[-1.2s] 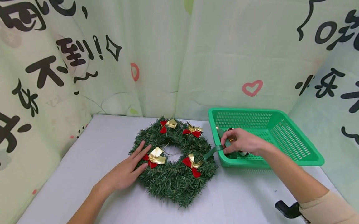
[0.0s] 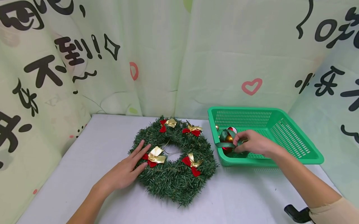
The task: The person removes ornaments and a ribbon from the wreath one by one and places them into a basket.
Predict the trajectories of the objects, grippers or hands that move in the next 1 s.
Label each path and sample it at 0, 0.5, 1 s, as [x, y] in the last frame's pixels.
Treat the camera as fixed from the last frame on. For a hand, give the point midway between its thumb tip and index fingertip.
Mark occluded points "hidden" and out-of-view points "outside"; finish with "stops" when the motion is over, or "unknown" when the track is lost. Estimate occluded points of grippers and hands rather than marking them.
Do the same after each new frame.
right hand: [237, 148] [243, 145] [244, 141]

